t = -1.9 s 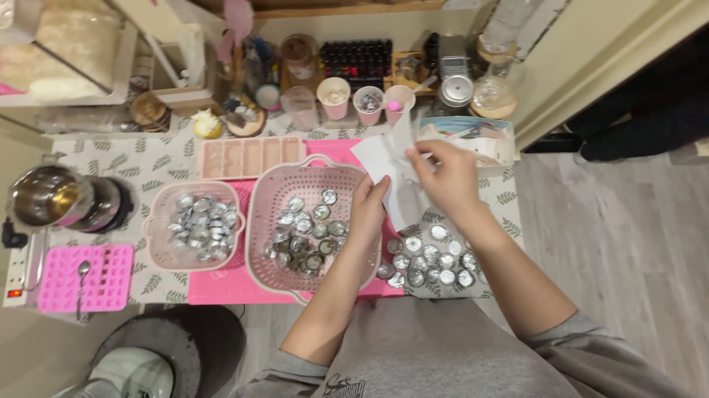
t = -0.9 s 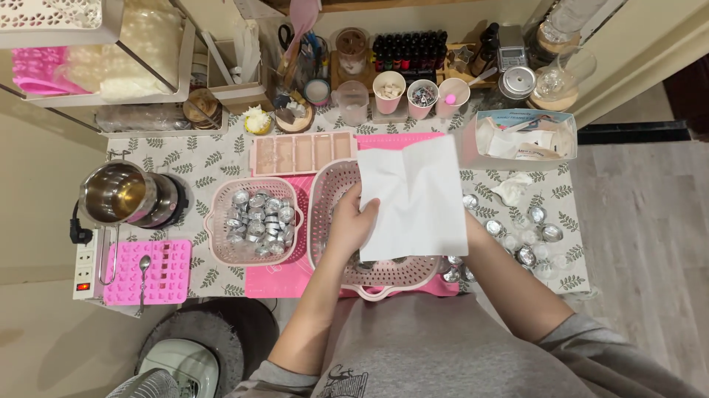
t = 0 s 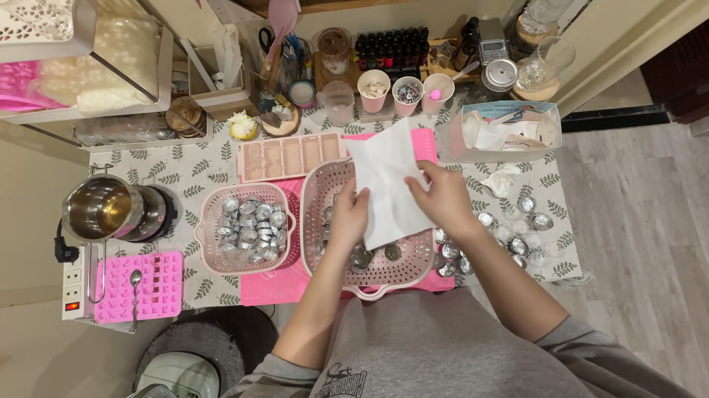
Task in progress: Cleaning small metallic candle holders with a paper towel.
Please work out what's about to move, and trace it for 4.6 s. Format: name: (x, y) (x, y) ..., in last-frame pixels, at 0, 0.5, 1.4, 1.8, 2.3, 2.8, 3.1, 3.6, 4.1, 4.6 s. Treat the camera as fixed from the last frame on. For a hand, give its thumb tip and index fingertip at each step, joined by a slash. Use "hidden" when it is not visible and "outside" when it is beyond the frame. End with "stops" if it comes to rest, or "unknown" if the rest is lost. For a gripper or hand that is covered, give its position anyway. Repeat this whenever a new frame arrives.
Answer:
white paper towel: (391, 184) (384, 190) (398, 161) (403, 169) (390, 180) (384, 188) (394, 207) (378, 188) (420, 180) (451, 199)
left hand: (368, 190)/(368, 179) (374, 192)/(379, 180) (376, 209)/(379, 181) (387, 206)/(390, 198) (348, 199)/(381, 196) (364, 182)/(367, 170) (359, 190)/(364, 189) (361, 180)/(350, 163) (353, 202)/(344, 194) (371, 194)/(365, 195)
right hand: (408, 180)/(419, 165) (404, 187)/(396, 174) (432, 131)/(421, 133) (436, 132)/(426, 135) (405, 161)/(396, 155) (401, 181)/(393, 171) (423, 181)/(405, 177) (386, 190)/(381, 188) (431, 170)/(423, 171) (460, 185)/(454, 187)

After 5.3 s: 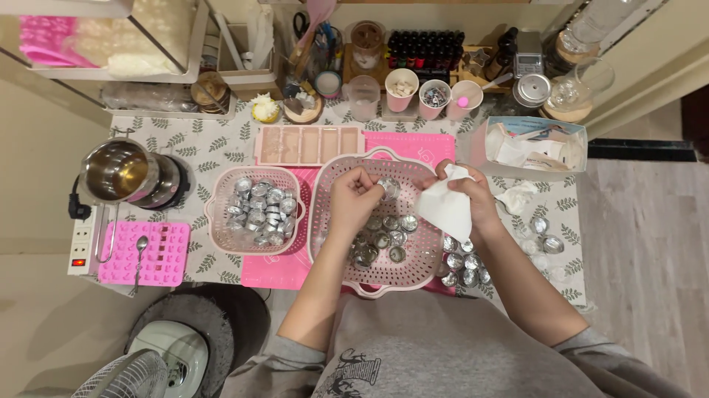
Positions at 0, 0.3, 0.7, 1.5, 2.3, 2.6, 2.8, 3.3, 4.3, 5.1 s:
white paper towel: (445, 205) (439, 208) (430, 199) (434, 212) (436, 187) (436, 186) (426, 199) (446, 219) (434, 227) (431, 205)
small metallic candle holder: (388, 188) (389, 191) (391, 190) (397, 227) (396, 227) (398, 221) (392, 232) (401, 235) (391, 215) (385, 198)
left hand: (381, 185)/(369, 191) (383, 188)/(372, 193) (384, 186)/(370, 191) (403, 220)/(428, 181) (395, 215)/(409, 187) (395, 213)/(402, 189) (393, 227)/(405, 186) (404, 236)/(428, 194) (434, 241)/(404, 195) (359, 200)/(360, 202)
right hand: (452, 185)/(441, 176) (433, 192)/(429, 188) (424, 191)/(425, 181) (441, 200)/(418, 194) (437, 204)/(430, 188) (456, 191)/(431, 180) (446, 176)/(436, 173) (456, 195)/(440, 180) (438, 219)/(421, 210) (413, 194)/(416, 185)

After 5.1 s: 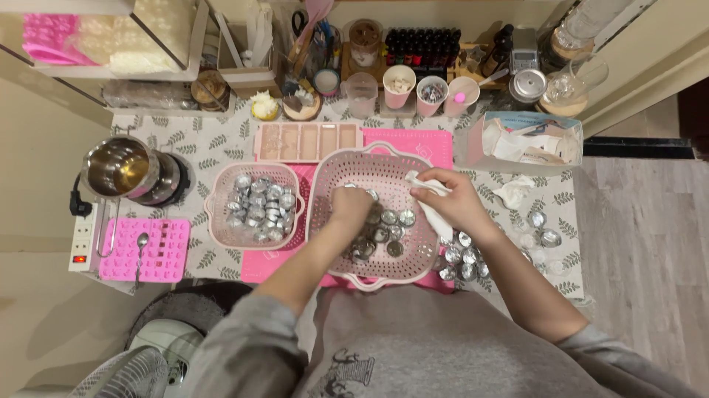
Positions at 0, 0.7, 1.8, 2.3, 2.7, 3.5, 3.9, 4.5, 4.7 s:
white paper towel: (432, 206) (393, 212) (407, 220) (401, 218) (424, 235) (412, 230) (410, 198) (454, 197) (444, 208)
small metallic candle holder: (386, 199) (383, 190) (384, 202) (386, 203) (393, 209) (395, 200) (391, 191) (381, 184) (386, 194)
left hand: (360, 202)/(361, 204) (394, 189)/(389, 175) (401, 213)/(398, 192) (404, 211)/(397, 190) (395, 217)/(397, 203) (396, 210)/(399, 190) (399, 196)/(397, 185) (395, 201)/(388, 167) (401, 217)/(396, 176)
right hand: (414, 194)/(416, 186) (400, 206)/(386, 186) (412, 221)/(386, 204) (410, 218)/(390, 191) (415, 224)/(383, 214) (426, 218)/(402, 198) (411, 205)/(404, 212) (457, 185)/(436, 194) (439, 194)/(418, 192)

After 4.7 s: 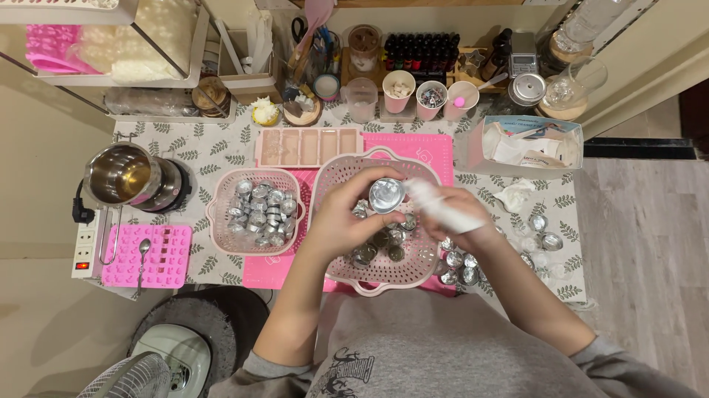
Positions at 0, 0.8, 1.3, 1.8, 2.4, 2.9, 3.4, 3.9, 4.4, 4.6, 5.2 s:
white paper towel: (443, 209) (422, 198) (412, 210) (398, 210) (419, 225) (424, 241) (460, 192) (426, 206) (427, 205) (425, 228) (408, 226)
small metallic candle holder: (385, 195) (374, 194) (377, 200) (378, 204) (387, 204) (393, 202) (375, 196) (384, 191) (389, 202) (395, 203) (394, 206)
left hand: (400, 217)/(395, 176) (399, 209)/(390, 180) (400, 219)/(395, 186) (400, 213)/(389, 186) (402, 220)/(396, 191) (399, 210)/(396, 183) (398, 203)/(381, 175) (415, 216)/(397, 176) (416, 237)/(409, 190) (423, 235)/(410, 186) (414, 230)/(401, 159)
right hand: (438, 194)/(417, 192) (413, 202)/(409, 183) (400, 202)/(390, 189) (402, 215)/(383, 200) (413, 220)/(397, 215) (416, 217)/(401, 208) (445, 175)/(425, 186) (439, 177)/(426, 172) (448, 178)/(440, 169) (459, 175)/(436, 185) (409, 203)/(403, 198)

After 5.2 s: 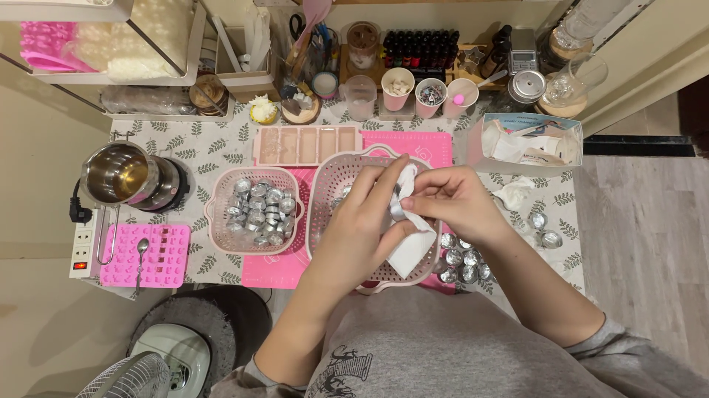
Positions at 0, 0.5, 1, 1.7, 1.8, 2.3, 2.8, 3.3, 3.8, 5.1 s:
white paper towel: (410, 227) (410, 222) (405, 201) (410, 169) (404, 164) (399, 170) (395, 165) (398, 153) (393, 153) (393, 159)
small metallic candle holder: (397, 207) (409, 202) (407, 178) (399, 164) (395, 165) (393, 159) (390, 154) (388, 148) (382, 146) (375, 147)
left hand: (417, 231)/(404, 159) (423, 220)/(399, 175) (419, 188)/(398, 171) (384, 181)/(380, 180) (385, 182)/(381, 181) (388, 169)/(380, 169) (382, 166)/(378, 158) (384, 149)/(377, 151) (378, 148)/(374, 147) (380, 162)/(376, 164)
right hand: (411, 203)/(405, 198) (416, 195)/(409, 195) (410, 189)/(411, 181) (411, 166)/(421, 166) (408, 163)/(417, 161) (404, 168)/(408, 162) (401, 169)/(410, 165) (402, 155)/(406, 157) (391, 162)/(397, 167) (399, 169)/(404, 164)

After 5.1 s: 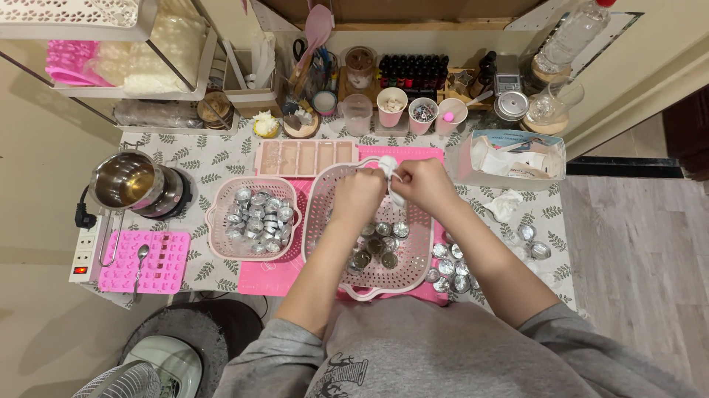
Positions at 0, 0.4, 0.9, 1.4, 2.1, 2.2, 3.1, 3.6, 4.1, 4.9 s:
white paper towel: (390, 176) (389, 171) (389, 175) (390, 180) (405, 191) (409, 185) (573, 222) (566, 239) (532, 224) (437, 200)
small metallic candle holder: (373, 165) (380, 165) (380, 170) (384, 180) (392, 195) (393, 197) (480, 223) (475, 238) (484, 232) hidden
left hand: (378, 179)/(374, 180) (380, 168)/(376, 171) (378, 172)/(371, 183) (379, 181)/(370, 192) (389, 215)/(391, 183) (387, 216)/(389, 184) (478, 237)/(479, 215) (467, 246)/(475, 229) (486, 193)/(497, 197) (411, 202)/(403, 187)
right hand: (396, 185)/(401, 180) (391, 176)/(395, 183) (390, 182)/(399, 183) (393, 186)/(401, 186) (408, 193)/(412, 197) (417, 189)/(418, 193) (594, 222)/(568, 211) (594, 242)/(577, 233) (555, 223)/(546, 213) (447, 206)/(441, 190)

